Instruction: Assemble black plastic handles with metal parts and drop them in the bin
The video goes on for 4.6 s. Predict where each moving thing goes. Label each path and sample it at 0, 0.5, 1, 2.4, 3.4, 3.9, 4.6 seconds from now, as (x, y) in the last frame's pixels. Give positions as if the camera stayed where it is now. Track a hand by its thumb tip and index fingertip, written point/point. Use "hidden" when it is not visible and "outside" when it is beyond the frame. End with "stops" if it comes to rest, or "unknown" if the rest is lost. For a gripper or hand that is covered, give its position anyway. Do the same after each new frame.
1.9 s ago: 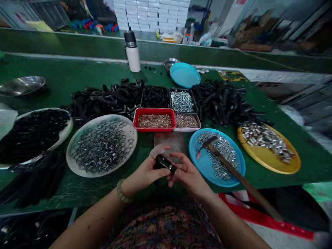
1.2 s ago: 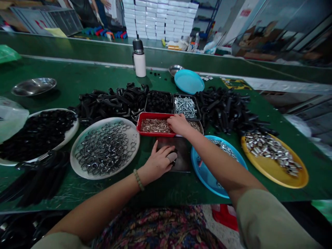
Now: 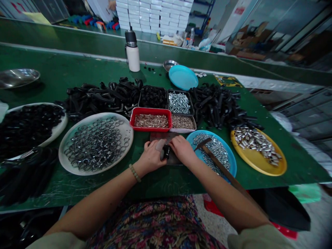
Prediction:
wooden-handled hammer: (222, 167) (227, 167) (192, 156) (233, 165) stops
black plastic adjuster handle: (165, 151) (165, 151) (164, 151) (157, 150) (161, 150) (163, 156) (156, 170)
curved black plastic handle: hidden hidden hidden hidden hidden (206, 135) (187, 179)
shiny metal cylindrical part: hidden hidden hidden (177, 146) (163, 136) (164, 137) (171, 152)
left hand: (165, 158)/(166, 142) (165, 158)/(165, 140) (164, 157)/(166, 140) (160, 138)/(156, 134) (171, 143)/(169, 141) (166, 141)/(164, 143) (171, 159)/(165, 160)
right hand: (168, 143)/(169, 145) (211, 157)/(212, 151) (185, 153)/(183, 150) (180, 147)/(178, 143) (216, 112)/(215, 111) (206, 124)/(211, 119) (177, 147)/(177, 161)

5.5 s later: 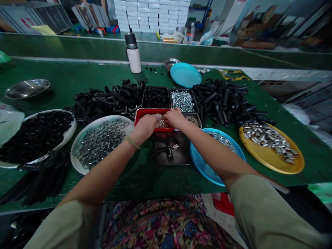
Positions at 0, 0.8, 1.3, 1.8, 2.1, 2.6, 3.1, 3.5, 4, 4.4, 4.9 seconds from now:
wooden-handled hammer: (240, 166) (240, 166) (240, 166) (243, 170) (208, 159) (193, 155) (241, 160) (240, 162) (240, 164) stops
black plastic adjuster handle: (162, 150) (162, 150) (166, 150) (169, 151) (167, 150) (166, 149) (170, 154) (164, 151) (164, 151) (165, 150) (167, 154)
curved black plastic handle: (170, 139) (170, 140) (174, 141) (175, 140) (172, 138) (171, 140) (179, 153) (175, 156) stops
shiny metal cylindrical part: (175, 146) (175, 146) (176, 146) (176, 145) (176, 145) (175, 147) (182, 142) (173, 141) stops
left hand: (160, 125)/(163, 124) (161, 117)/(162, 115) (166, 142)/(171, 137) (171, 145)/(174, 144) (164, 153)/(169, 144) (165, 152)/(168, 137) (172, 150)/(176, 150) (179, 127)/(176, 127) (188, 115)/(187, 118) (170, 141)/(171, 141) (170, 147)/(170, 146)
right hand: (165, 120)/(165, 122) (181, 141)/(181, 143) (184, 147)/(182, 140) (216, 154)/(215, 148) (197, 153)/(192, 147) (182, 148)/(179, 144) (205, 132)/(204, 129) (189, 121)/(189, 120) (193, 119)/(190, 118) (179, 138)/(179, 139) (176, 139)/(176, 139)

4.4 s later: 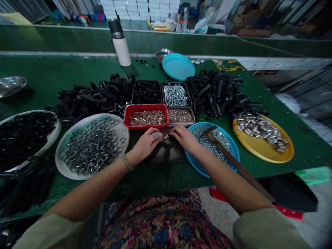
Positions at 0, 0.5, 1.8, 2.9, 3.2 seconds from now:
wooden-handled hammer: (232, 159) (232, 159) (228, 155) (185, 159) (210, 156)
left hand: (161, 138)/(163, 138) (162, 144)/(162, 143) (162, 152)/(164, 145) (166, 114)/(166, 113) (178, 114)/(178, 117)
right hand: (171, 134)/(171, 135) (169, 135)/(169, 135) (221, 149)/(224, 142) (184, 159)/(178, 151) (206, 151)/(202, 143)

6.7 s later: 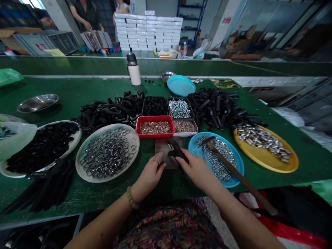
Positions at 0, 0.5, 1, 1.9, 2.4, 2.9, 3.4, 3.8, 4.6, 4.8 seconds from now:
black plastic adjuster handle: (171, 154) (116, 156) (40, 187) hidden hidden hidden hidden hidden hidden hidden
curved black plastic handle: (181, 155) (131, 160) (58, 181) hidden hidden hidden hidden hidden hidden hidden
shiny metal cylindrical part: (157, 140) (126, 138) hidden hidden hidden hidden hidden hidden hidden hidden
silver bolt: hidden hidden hidden (177, 136) (176, 132) (173, 154) (164, 156) (162, 154) (235, 166) (236, 169)
small black plastic knob: hidden hidden hidden hidden (170, 128) (168, 158) (160, 161) (166, 161) (244, 169) (243, 172)
left hand: (163, 163)/(164, 152) (122, 157)/(122, 148) (37, 183)/(41, 184) (151, 110)/(152, 106) (170, 128)/(169, 125) (169, 160)/(170, 153) (162, 164)/(162, 159) (130, 148)/(132, 148) (214, 162)/(219, 158) (218, 162)/(221, 160)
right hand: (179, 158)/(179, 153) (166, 130)/(166, 131) (179, 112)/(184, 113) (179, 138)/(176, 135) (177, 134)/(178, 133) (172, 155)/(171, 150) (169, 157)/(169, 154) (166, 162)/(166, 158) (246, 172)/(243, 165) (247, 175)/(244, 168)

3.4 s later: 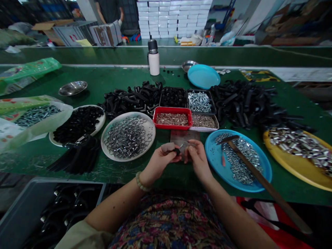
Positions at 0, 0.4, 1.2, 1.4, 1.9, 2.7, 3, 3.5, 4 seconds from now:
silver bolt: (182, 147) (179, 145) (264, 170) (266, 173) (244, 166) (203, 152) (196, 147) (197, 143) (190, 146)
small black plastic knob: (177, 151) (182, 152) (277, 175) (275, 178) (249, 176) (211, 157) (205, 154) (204, 149) (193, 154)
left hand: (179, 154)/(179, 150) (147, 135)/(149, 136) (236, 162)/(242, 158) (240, 163)/(244, 161) (232, 158)/(234, 153) (193, 146)/(198, 150) (193, 140)/(194, 129) (137, 97)/(139, 93) (186, 142)/(179, 136)
right hand: (187, 149)/(186, 146) (183, 153)/(183, 150) (279, 179)/(276, 170) (281, 182)/(277, 174) (251, 178)/(246, 171) (211, 159)/(207, 153) (206, 156)/(203, 152) (205, 150)/(203, 145) (196, 159)/(190, 152)

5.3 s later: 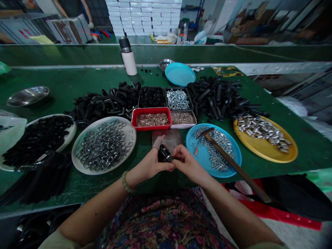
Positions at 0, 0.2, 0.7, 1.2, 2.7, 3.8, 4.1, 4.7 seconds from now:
black plastic adjuster handle: (163, 154) (163, 146) (166, 148) (167, 146) (170, 138) (162, 146) (160, 139) (166, 145)
left hand: (173, 164)/(165, 136) (167, 152)/(171, 134) (166, 154)/(172, 141) (167, 153)/(167, 137) (166, 129)/(172, 131) (164, 135)/(159, 130) (168, 141)/(159, 128) (176, 145)/(176, 141)
right hand: (171, 158)/(175, 154) (166, 123)/(165, 124) (160, 114)/(159, 113) (172, 139)/(173, 140) (231, 138)/(227, 135) (176, 137)/(176, 134) (171, 136)/(173, 134) (175, 141)/(170, 140)

